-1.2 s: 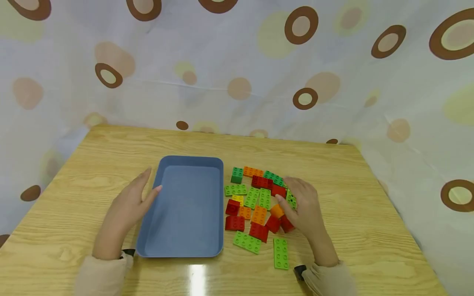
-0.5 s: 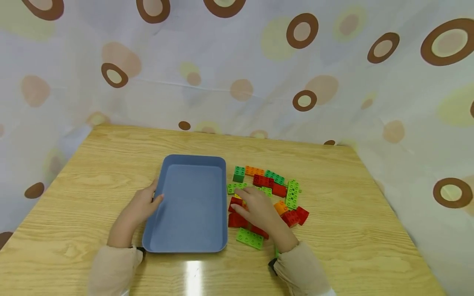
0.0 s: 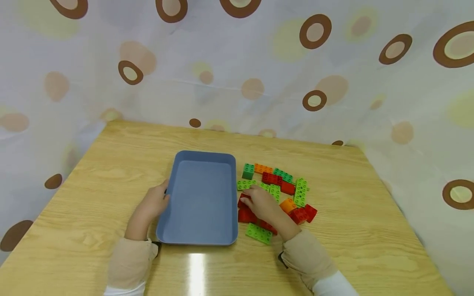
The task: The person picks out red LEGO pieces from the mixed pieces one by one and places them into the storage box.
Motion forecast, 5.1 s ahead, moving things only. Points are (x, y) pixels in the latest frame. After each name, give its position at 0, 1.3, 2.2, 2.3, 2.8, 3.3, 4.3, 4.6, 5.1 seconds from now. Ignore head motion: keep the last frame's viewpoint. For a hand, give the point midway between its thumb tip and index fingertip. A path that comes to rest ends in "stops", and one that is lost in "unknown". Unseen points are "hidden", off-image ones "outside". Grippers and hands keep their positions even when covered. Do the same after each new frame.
small red square LEGO brick: (243, 201) (243, 209) (236, 191) (231, 187) (195, 171) (185, 168) stops
right hand: (246, 196) (242, 207) (236, 189) (231, 187) (200, 172) (193, 168) (193, 165) (196, 156) (218, 156)

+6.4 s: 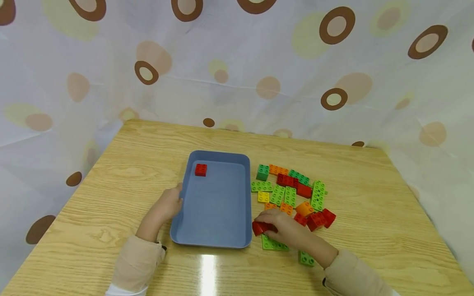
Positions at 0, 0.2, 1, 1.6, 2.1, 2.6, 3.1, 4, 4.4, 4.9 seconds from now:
red LEGO brick with curved end: (261, 227) (261, 227) (263, 222) (262, 196) (238, 167) (205, 159) (200, 171) (200, 183) stops
right hand: (263, 224) (263, 224) (266, 219) (265, 195) (242, 168) (208, 160) (205, 171) (205, 181) (208, 171) (233, 157)

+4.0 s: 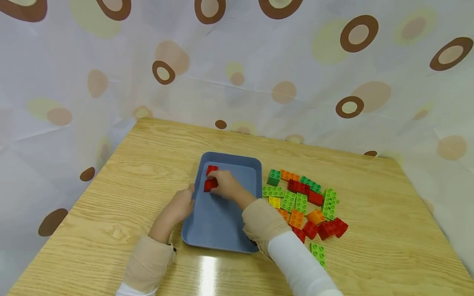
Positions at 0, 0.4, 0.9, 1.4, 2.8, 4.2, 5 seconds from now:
long dark red LEGO brick: (298, 187) (298, 187) (298, 187) (298, 187) (298, 185) (301, 169) (244, 158)
right hand: (216, 183) (220, 173) (246, 160) (290, 161) (299, 184) (301, 170) (248, 159)

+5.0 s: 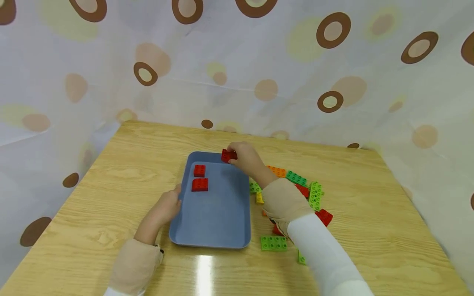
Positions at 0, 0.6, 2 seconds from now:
long dark red LEGO brick: (230, 155) (216, 164) (218, 173)
right hand: (234, 157) (221, 164) (225, 158)

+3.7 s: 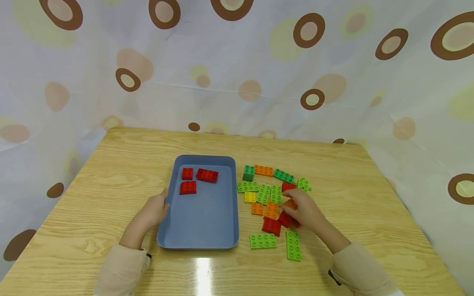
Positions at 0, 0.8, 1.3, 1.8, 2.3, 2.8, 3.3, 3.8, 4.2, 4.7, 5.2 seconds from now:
tall red square LEGO brick: hidden (301, 218) (301, 218) (303, 215) (299, 210) (282, 202) (258, 191) (239, 178) (226, 175) (220, 180) (219, 186)
right hand: (285, 199) (300, 213) (300, 213) (300, 210) (296, 204) (280, 198) (258, 188) (239, 175) (226, 172) (220, 177) (219, 184)

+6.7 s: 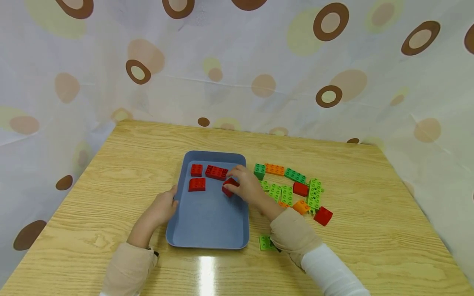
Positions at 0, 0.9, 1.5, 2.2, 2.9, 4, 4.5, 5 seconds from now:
red square LEGO brick: (296, 225) (296, 225) (297, 220) (297, 221) (287, 202) (231, 204) (230, 208) (230, 209)
right hand: (231, 180) (278, 198) (294, 217) (295, 218) (286, 199) (232, 203) (231, 206) (231, 207)

